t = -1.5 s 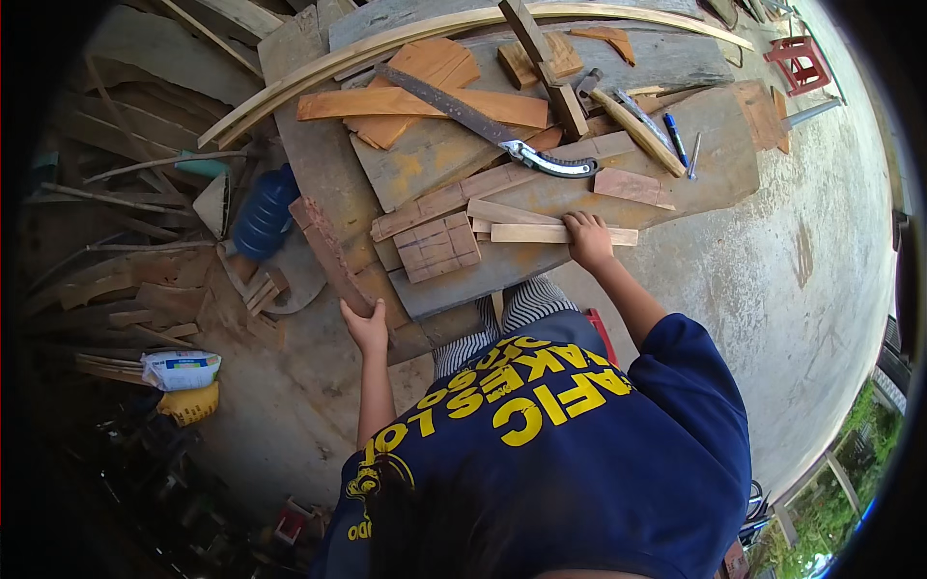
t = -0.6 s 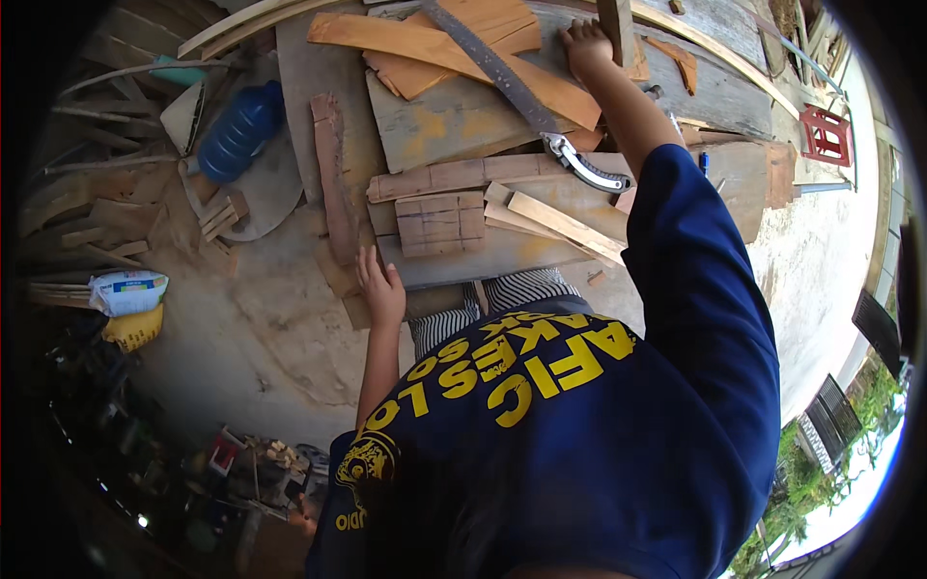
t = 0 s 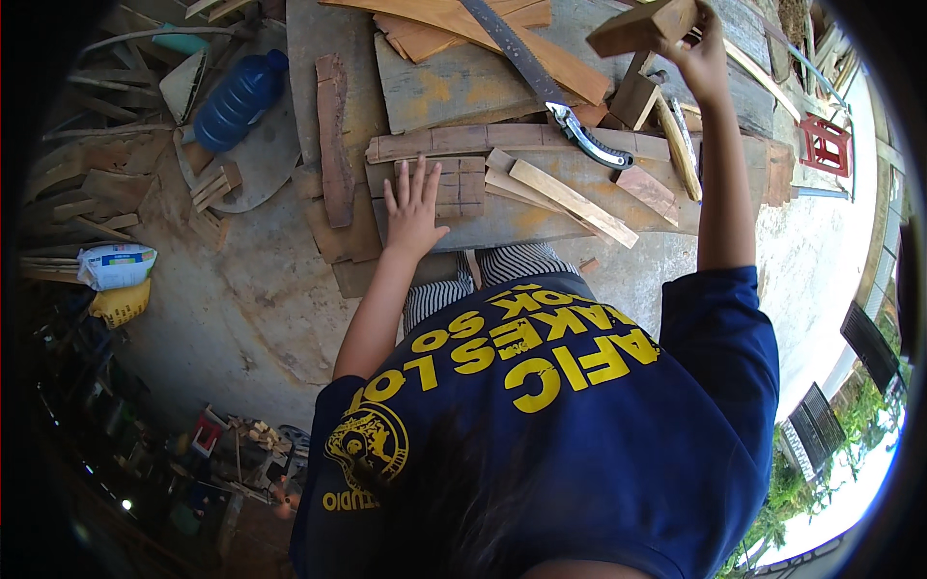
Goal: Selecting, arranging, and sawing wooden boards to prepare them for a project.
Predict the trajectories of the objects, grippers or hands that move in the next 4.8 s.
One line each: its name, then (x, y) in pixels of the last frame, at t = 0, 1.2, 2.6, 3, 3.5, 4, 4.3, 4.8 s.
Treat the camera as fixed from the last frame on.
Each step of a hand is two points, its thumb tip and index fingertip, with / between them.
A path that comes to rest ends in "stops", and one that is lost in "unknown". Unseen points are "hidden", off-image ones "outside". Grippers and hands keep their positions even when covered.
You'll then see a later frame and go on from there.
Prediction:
grid-marked wooden block: (449, 188) (384, 218) (382, 258) (378, 227) (397, 245) (349, 234) (342, 248) (404, 248)
dark brown wooden block: (642, 28) (482, 227) (540, 260) (549, 250) (564, 245) (543, 232) (527, 230) (497, 235)
left hand: (441, 228)/(436, 168) (364, 227)/(367, 220) (376, 282)/(426, 281) (375, 255)/(364, 234) (374, 254)/(359, 233) (341, 259)/(370, 255) (335, 272)/(374, 272) (416, 267)/(386, 260)
right hand: (652, 42)/(690, 2) (490, 277)/(497, 237) (516, 272)/(516, 283) (524, 263)/(525, 275) (543, 249)/(539, 261) (532, 237)/(517, 258) (525, 236)/(505, 259) (500, 228)/(526, 232)

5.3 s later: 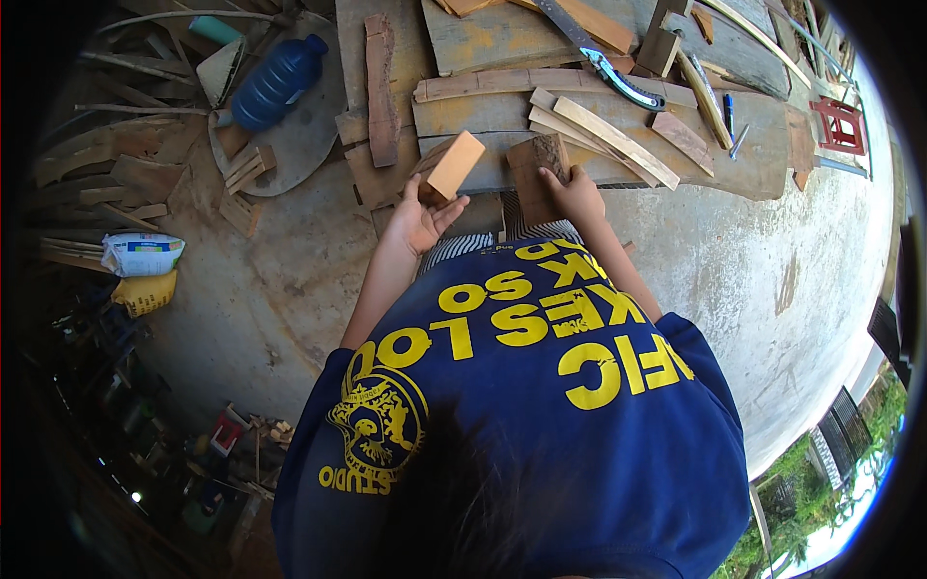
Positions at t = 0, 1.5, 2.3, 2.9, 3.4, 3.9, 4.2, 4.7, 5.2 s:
grid-marked wooden block: (448, 168) (461, 139) (461, 146) (461, 146) (461, 143) (457, 139) (456, 140) (456, 143) (453, 153)
dark brown wooden block: (539, 175) (537, 150) (542, 197) (528, 151) (555, 131) (580, 129) (567, 130) (574, 152) (574, 152)
pale cream wooden slat: (618, 140) (618, 140) (618, 140) (618, 140) (632, 139) (682, 154) (683, 156) (682, 158) (570, 123)
left hand: (415, 173)/(446, 189) (470, 172)/(436, 143) (518, 208)/(502, 170) (514, 204)/(503, 174) (475, 170)/(441, 128) (476, 164)/(433, 130) (475, 164)/(432, 133) (482, 168)/(425, 137) (460, 156)/(420, 130)
right hand: (543, 171)/(571, 181) (567, 155)/(549, 157) (576, 176)/(535, 206) (508, 154)/(525, 162) (545, 146)/(574, 138) (571, 154)/(598, 135) (553, 159)/(580, 137) (656, 147)/(667, 126) (522, 135)/(506, 106)

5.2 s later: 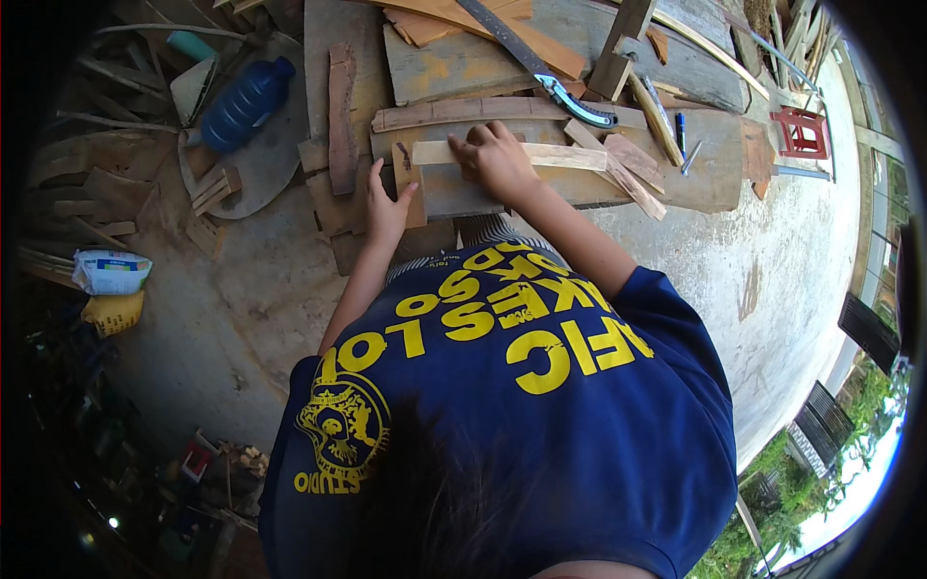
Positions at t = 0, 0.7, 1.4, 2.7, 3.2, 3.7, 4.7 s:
dark brown wooden block: (519, 180) (519, 180) (519, 180) (540, 165) (540, 176) (538, 177) (545, 165)
pale cream wooden slat: (514, 153) (474, 146) (482, 147) (481, 144) (482, 146) (479, 145) (472, 145)
left hand: (414, 185)/(376, 160) (401, 166)/(395, 141) (397, 166)/(399, 140) (395, 166)/(398, 140) (402, 168)/(399, 141) (424, 176)/(390, 131) (423, 178)/(397, 161)
right hand: (472, 164)/(457, 137) (436, 166)/(425, 132) (507, 167)/(539, 121) (520, 162)/(575, 141) (541, 144)/(562, 134) (543, 142)/(558, 136) (535, 170)/(571, 139)

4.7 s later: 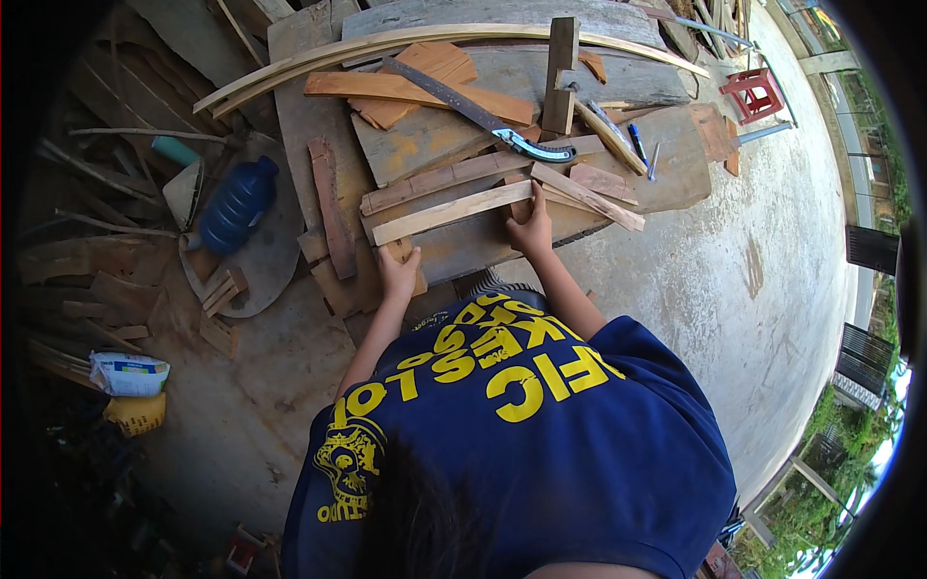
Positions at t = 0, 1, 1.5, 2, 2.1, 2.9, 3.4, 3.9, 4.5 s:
greyish tan wooden slat: (588, 195) (588, 195) (588, 195) (588, 195) (588, 195) (588, 195) (585, 197) (550, 193) (462, 229)
left hand: (416, 250)/(390, 239) (416, 240)/(378, 227) (407, 233)/(370, 220) (397, 235)/(385, 214) (397, 235)/(385, 215) (399, 237)/(383, 215) (394, 271)/(358, 257) (400, 267)/(370, 250) (394, 270)/(379, 252)
right hand: (513, 218)/(538, 182) (513, 203)/(535, 173) (516, 201)/(535, 171) (525, 193)/(523, 177) (525, 193)/(522, 177) (525, 194)/(522, 175) (587, 211)/(590, 193) (569, 211)/(566, 190) (474, 242)/(458, 227)

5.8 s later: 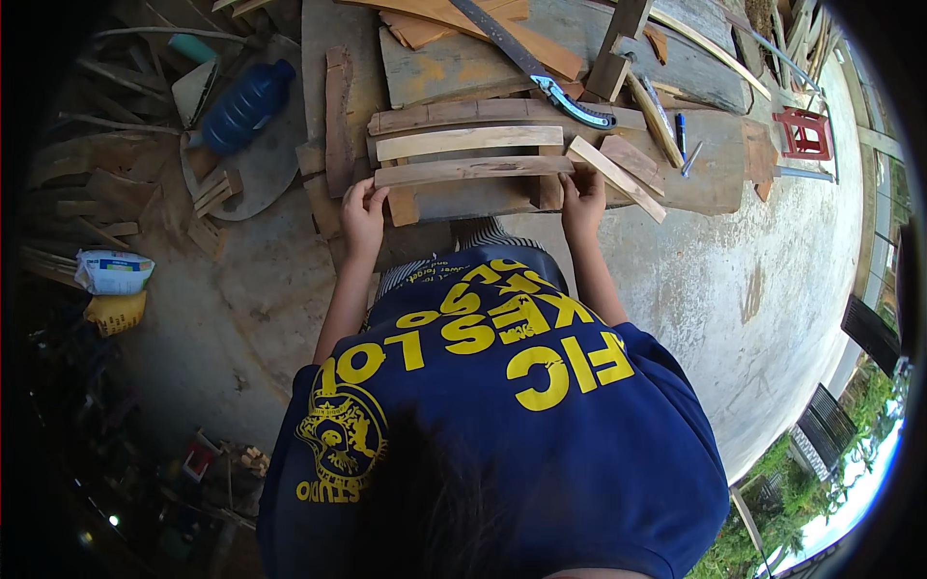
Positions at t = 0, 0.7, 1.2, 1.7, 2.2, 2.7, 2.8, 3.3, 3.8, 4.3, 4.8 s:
pinkish pale wooden slat: (618, 177) (618, 177) (618, 177) (618, 177) (630, 166) (486, 199) (478, 199) (469, 194) stops
left hand: (382, 188)/(375, 180) (384, 173)/(378, 176) (385, 173)/(377, 172) (375, 176)/(359, 173) (362, 184)/(343, 178) (374, 204)/(372, 195) (376, 208)/(375, 197) (400, 218)/(384, 197) (398, 212)/(386, 193) stops
right hand: (563, 174)/(574, 167) (557, 162)/(568, 159) (557, 162)/(565, 160) (605, 187)/(617, 169) (631, 182)/(643, 165) (496, 207)/(486, 184) (487, 209)/(476, 186) (550, 191)/(561, 177) (561, 192)/(566, 182) stops

